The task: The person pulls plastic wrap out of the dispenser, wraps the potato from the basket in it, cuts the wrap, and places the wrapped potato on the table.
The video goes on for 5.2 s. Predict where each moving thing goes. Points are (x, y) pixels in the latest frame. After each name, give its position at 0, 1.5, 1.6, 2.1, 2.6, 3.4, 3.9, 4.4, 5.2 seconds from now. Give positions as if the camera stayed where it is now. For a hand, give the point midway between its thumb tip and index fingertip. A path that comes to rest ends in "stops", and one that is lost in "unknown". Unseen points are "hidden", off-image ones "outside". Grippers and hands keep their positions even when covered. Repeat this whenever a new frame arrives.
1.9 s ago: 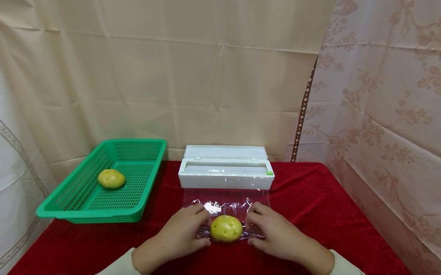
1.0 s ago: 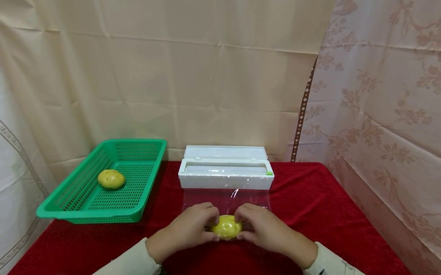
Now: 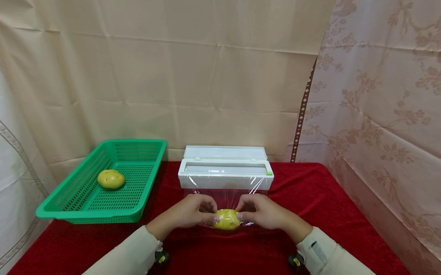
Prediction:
yellow potato: (226, 219) (225, 209) (225, 207) (225, 204) (225, 200) (225, 200) (227, 201) stops
clear plastic wrap: (226, 202) (227, 198) (227, 197) (226, 195) (226, 193) (225, 193) (233, 195) (248, 201) (248, 201)
left hand: (218, 217) (221, 205) (222, 209) (219, 206) (219, 202) (219, 204) (228, 194) (247, 176) (269, 173)
right hand: (237, 215) (232, 212) (232, 210) (233, 205) (232, 202) (233, 198) (263, 170) (266, 171) (267, 173)

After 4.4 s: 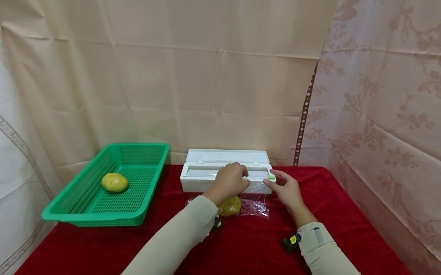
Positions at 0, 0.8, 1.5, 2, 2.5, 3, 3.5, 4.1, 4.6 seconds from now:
green slide cutter: (271, 178) (272, 178) (271, 178) (271, 178) (269, 177) (267, 178) (257, 177) (250, 177) (241, 176)
left hand: (249, 179) (271, 176) (270, 177) (269, 177) (267, 177) (264, 177) (256, 177) (250, 176) (241, 176)

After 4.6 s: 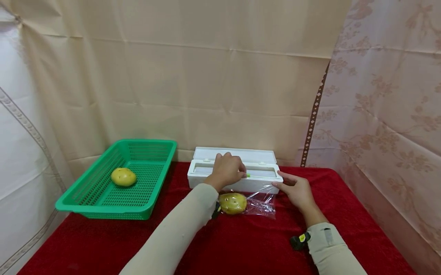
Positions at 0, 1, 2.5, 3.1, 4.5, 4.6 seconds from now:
green slide cutter: (247, 175) (239, 174) (219, 173) (209, 172) (197, 171) (196, 171)
left hand: (247, 175) (238, 175) (218, 173) (209, 172) (197, 171) (197, 170)

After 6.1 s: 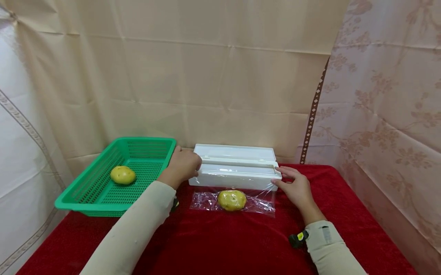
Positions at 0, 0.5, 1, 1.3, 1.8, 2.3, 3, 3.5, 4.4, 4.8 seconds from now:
yellow potato: (232, 200) (232, 200) (232, 200) (232, 200) (232, 200) (232, 200) (231, 201) (232, 201) (232, 223) (231, 222)
clear plastic wrap: (232, 196) (232, 195) (232, 196) (232, 199) (232, 202) (232, 201) (230, 201) (232, 203) (232, 228) (231, 228)
left hand: (198, 173) (196, 175) (194, 179) (193, 182) (191, 194) (193, 196) (229, 219) (227, 216) (224, 222) (222, 220)
right hand: (275, 173) (273, 180) (276, 187) (278, 197) (277, 209) (275, 209) (237, 191) (236, 193) (239, 220) (241, 218)

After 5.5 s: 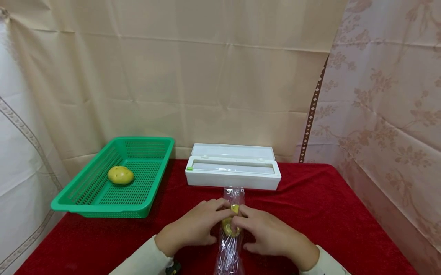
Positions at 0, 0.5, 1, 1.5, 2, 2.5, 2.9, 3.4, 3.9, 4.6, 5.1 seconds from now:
clear plastic wrap: (232, 228) (232, 227) (233, 216) stops
left hand: (229, 229) (231, 228) (235, 235) (234, 227) (233, 222) (231, 214) (232, 217) (230, 219) (229, 218) (227, 227) (226, 225)
right hand: (238, 240) (236, 241) (240, 233) (242, 226) (242, 221) (245, 217) (239, 217) (238, 218) (237, 220) (239, 220) (242, 227)

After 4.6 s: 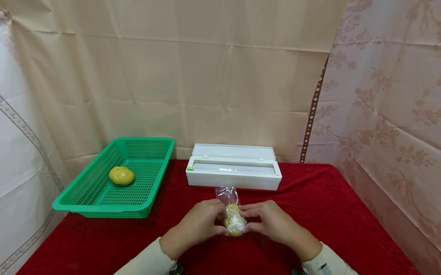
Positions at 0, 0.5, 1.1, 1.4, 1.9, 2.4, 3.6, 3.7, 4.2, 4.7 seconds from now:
clear plastic wrap: (233, 214) (233, 214) (232, 214) (234, 215) (234, 220) (234, 220) (233, 236) (234, 236) (235, 232) (235, 222)
left hand: (228, 227) (227, 225) (235, 222) (231, 224) (232, 227) (228, 222) (228, 223) (229, 223) (233, 224) (231, 219)

